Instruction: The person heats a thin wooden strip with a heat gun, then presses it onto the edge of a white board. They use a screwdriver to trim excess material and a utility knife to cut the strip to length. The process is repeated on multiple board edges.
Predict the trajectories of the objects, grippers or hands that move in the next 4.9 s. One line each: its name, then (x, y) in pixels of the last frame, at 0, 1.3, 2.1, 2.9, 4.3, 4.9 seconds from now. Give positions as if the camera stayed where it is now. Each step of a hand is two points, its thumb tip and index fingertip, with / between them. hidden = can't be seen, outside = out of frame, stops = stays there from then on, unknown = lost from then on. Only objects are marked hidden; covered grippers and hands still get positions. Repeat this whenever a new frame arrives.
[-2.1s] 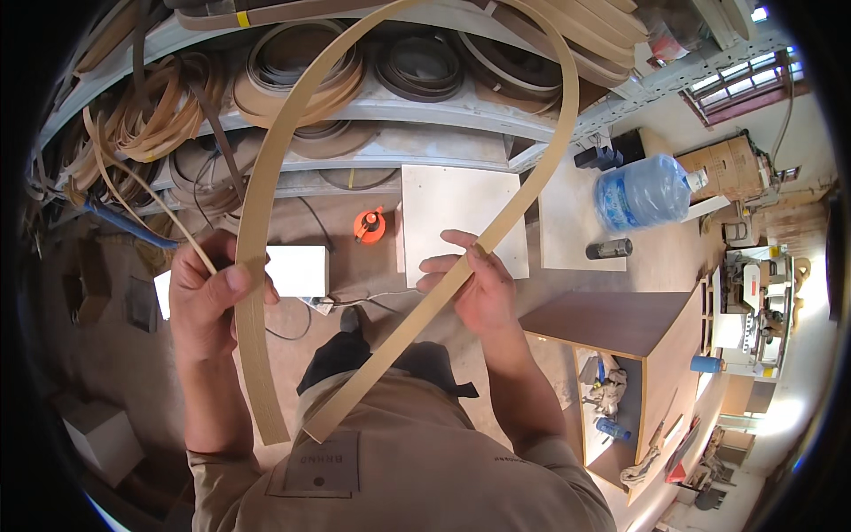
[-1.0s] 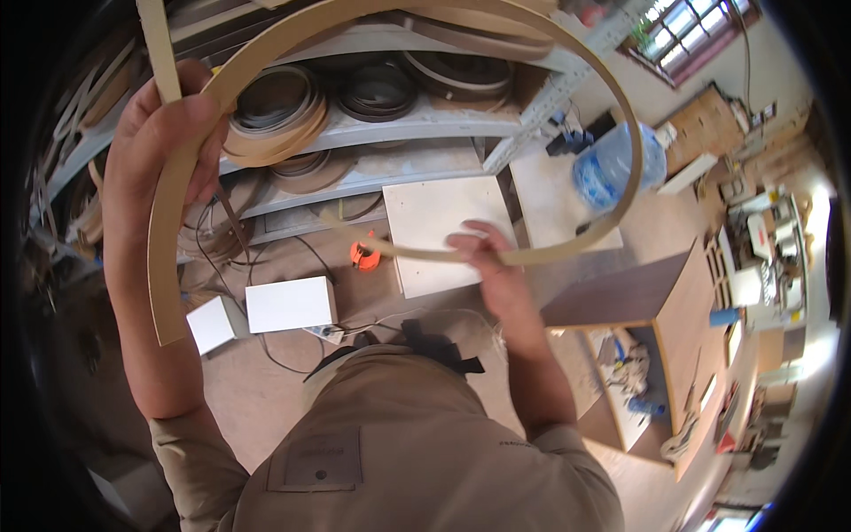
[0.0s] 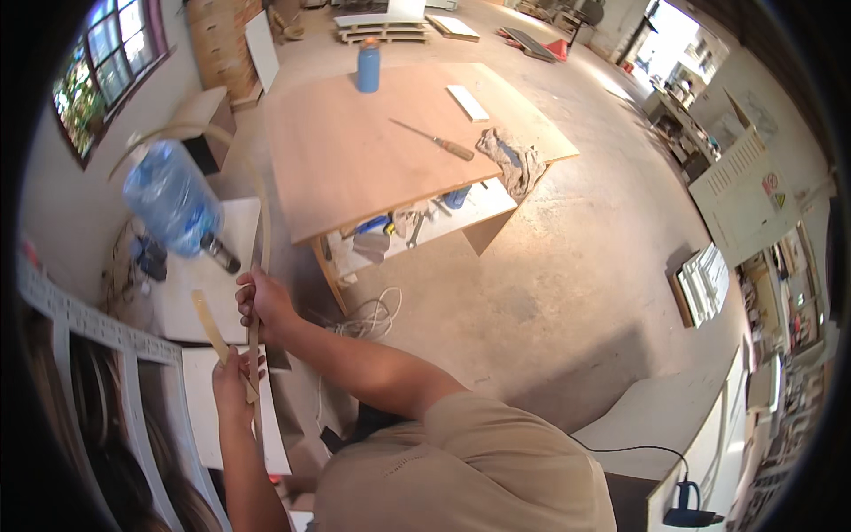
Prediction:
long tan edge-banding strip: (253, 173) (300, 189) (303, 178) (255, 175) (291, 169) (276, 192)
short tan edge-banding strip: (211, 329) (300, 167) (298, 158) (253, 151) (277, 170) (280, 181)
left hand: (229, 350)/(245, 355) (295, 192)/(287, 198) (290, 181)/(275, 191) (241, 175)/(221, 181) (263, 179)/(256, 187) (268, 197)/(263, 211)
right hand: (254, 268)/(241, 284) (434, 278)/(426, 281) (439, 224)/(434, 230) (425, 243)/(430, 244) (387, 238)/(388, 230) (402, 231)/(401, 219)

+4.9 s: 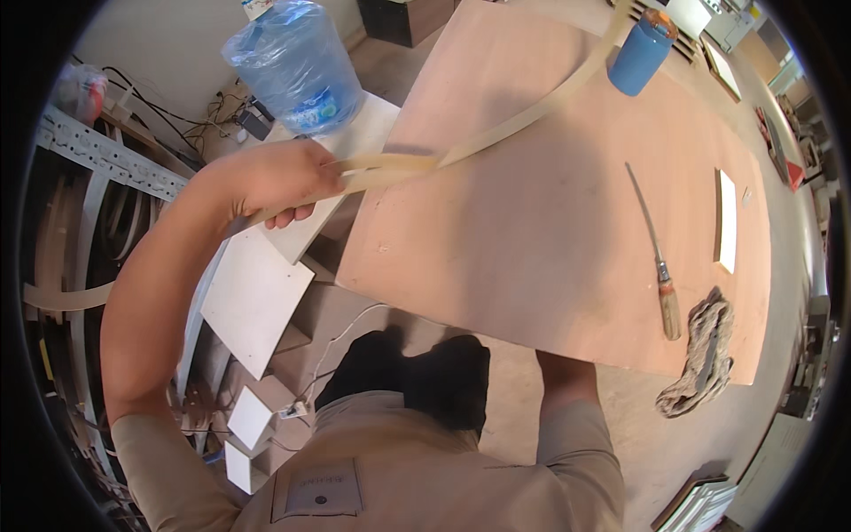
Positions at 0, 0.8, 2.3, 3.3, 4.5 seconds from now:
long tan edge-banding strip: (362, 180) (370, 159) (355, 188) (420, 143) (438, 151)
short tan edge-banding strip: (379, 162) (379, 156) (352, 63) (545, 135) (544, 138)
blue utility knife: hidden hidden (581, 170) (597, 175) (583, 278)
left hand: (338, 186)/(326, 199) (309, 153)/(299, 147) (323, 97)/(334, 118) (531, 164)/(513, 148) (534, 178)/(514, 145)
right hand: (532, 295)/(546, 277) (546, 320)/(562, 296) (568, 170)/(564, 161) (586, 182)/(582, 165) (571, 285)/(582, 275)

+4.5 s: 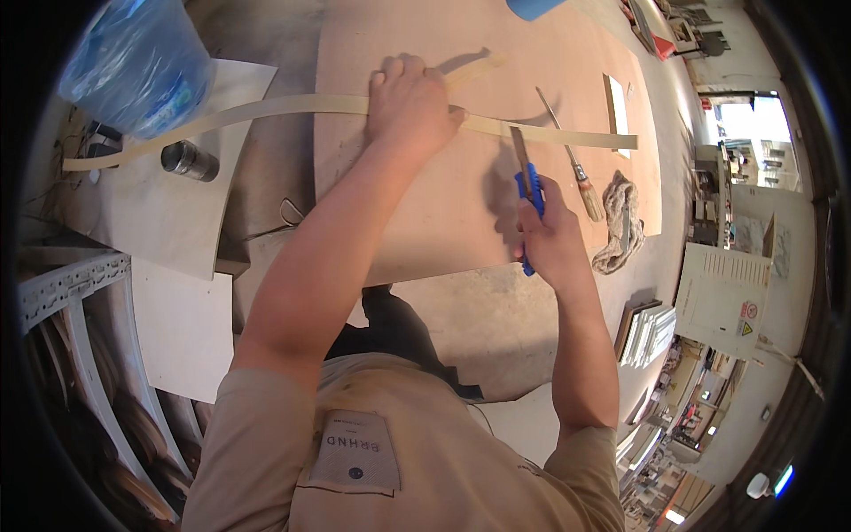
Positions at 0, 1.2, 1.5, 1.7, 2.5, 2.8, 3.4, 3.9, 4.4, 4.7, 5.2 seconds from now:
long tan edge-banding strip: (348, 104) (351, 96) (355, 95) (352, 94) (351, 87) (352, 88) (351, 95) (339, 101) (211, 289) (203, 371) (272, 485)
short tan edge-banding strip: (461, 72) (460, 69) (461, 69) (461, 69) (461, 64) (461, 66) (469, 58) (455, 61) (411, 71) (216, 332) (222, 487)
short tan edge-banding strip: hidden hidden hidden hidden hidden hidden hidden hidden hidden (598, 256) (359, 512)
blue utility knife: (531, 193) (485, 166) (486, 169) (483, 168) (479, 185) (482, 192) (539, 194) (541, 186) (545, 178) stops
left hand: (458, 111)/(429, 82) (459, 106)/(427, 77) (461, 109)/(424, 78) (462, 108)/(422, 77) (463, 109)/(423, 74) (463, 106)/(425, 74) (454, 111)/(427, 85) (445, 112)/(422, 98) (418, 205)/(382, 171) (220, 382)/(219, 364) (244, 490)/(257, 488)
right hand: (525, 202)/(525, 189) (485, 185)/(499, 171) (484, 186)/(497, 171) (482, 188)/(494, 171) (475, 202)/(488, 189) (475, 206)/(485, 193) (544, 185)/(552, 176) (536, 105)/(523, 112) (498, 130)/(477, 151) (391, 264)/(354, 282) (304, 518)/(284, 498)

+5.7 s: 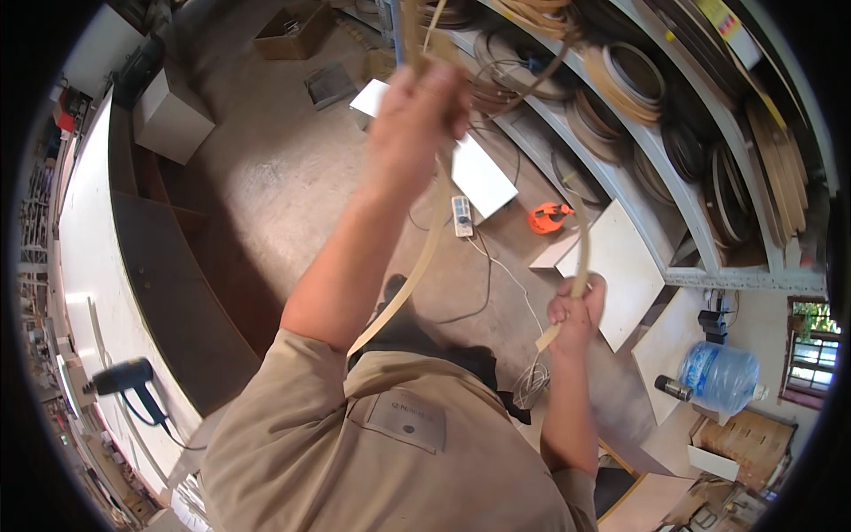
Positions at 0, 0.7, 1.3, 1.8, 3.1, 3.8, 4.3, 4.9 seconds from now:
long tan edge-banding strip: (436, 233) (185, 84) (194, 11) (185, 25) (273, 1) (276, 8) hidden hidden
short tan edge-banding strip: (433, 24) (113, 123) (163, 113) (196, 28) outside hidden hidden hidden
short tan edge-banding strip: (582, 259) (249, 90) outside (213, 18) (288, 2) (266, 15) (217, 68) (206, 197)
left hand: (444, 59)/(459, 79) (117, 116)/(124, 107) (168, 107)/(174, 102) (196, 31)/(202, 35) (277, 9)/(273, 19) (265, 42)/(265, 47) (233, 53)/(235, 65) (213, 206)/(212, 215)
right hand: (568, 296)/(578, 283) (244, 93)/(249, 102) (214, 4)/(224, 1) (203, 30)/(211, 26) (280, 4)/(282, 7) (269, 11)/(270, 15) (219, 65)/(224, 59) (185, 198)/(209, 181)

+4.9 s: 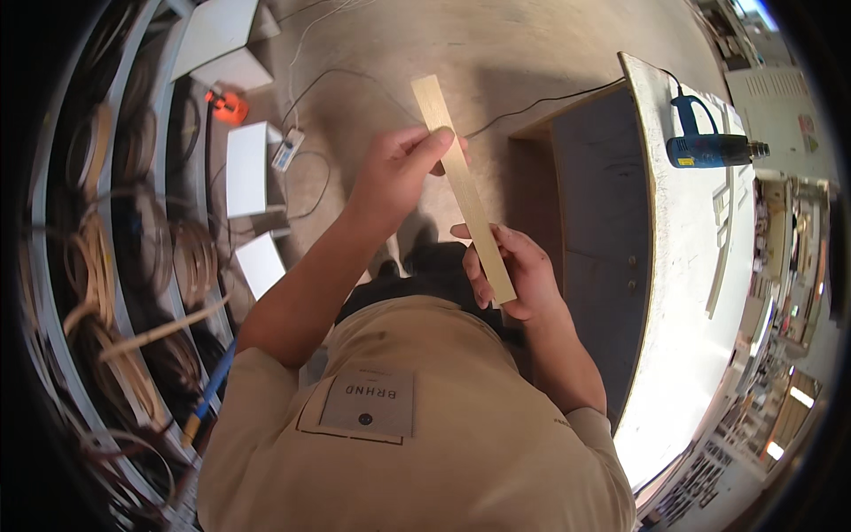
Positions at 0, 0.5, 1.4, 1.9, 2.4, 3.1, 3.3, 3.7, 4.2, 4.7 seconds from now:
short tan edge-banding strip: (463, 186) (770, 172) (750, 175) (759, 154) (754, 155) (744, 151) (744, 158) (745, 162) stops
left hand: (445, 134)/(462, 147) (479, 25)/(479, 39) outside unknown
right hand: (504, 223)/(455, 229) (754, 177)/(755, 176) (737, 161)/(736, 173) (748, 137)/(745, 153) (744, 140)/(740, 154) (732, 131)/(728, 148) (734, 139)/(729, 157) (736, 143)/(729, 159) (738, 149)/(731, 167) (739, 153)/(736, 172)

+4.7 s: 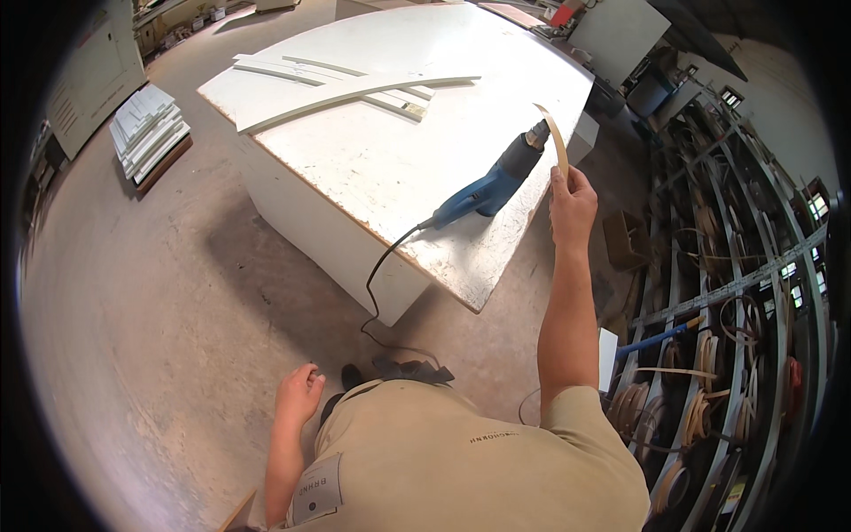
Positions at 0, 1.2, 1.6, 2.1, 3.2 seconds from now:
short tan edge-banding strip: (562, 160) (563, 156) (560, 152) (565, 142) (278, 201)
left hand: (322, 379)/(315, 369) (324, 372)/(318, 362) (319, 370)/(314, 362) (307, 359)/(302, 351) (201, 249)/(199, 246)
right hand: (555, 168)/(559, 165) (557, 169)/(558, 168) (552, 161)/(552, 161) (566, 158)/(551, 157) (281, 204)/(277, 209)

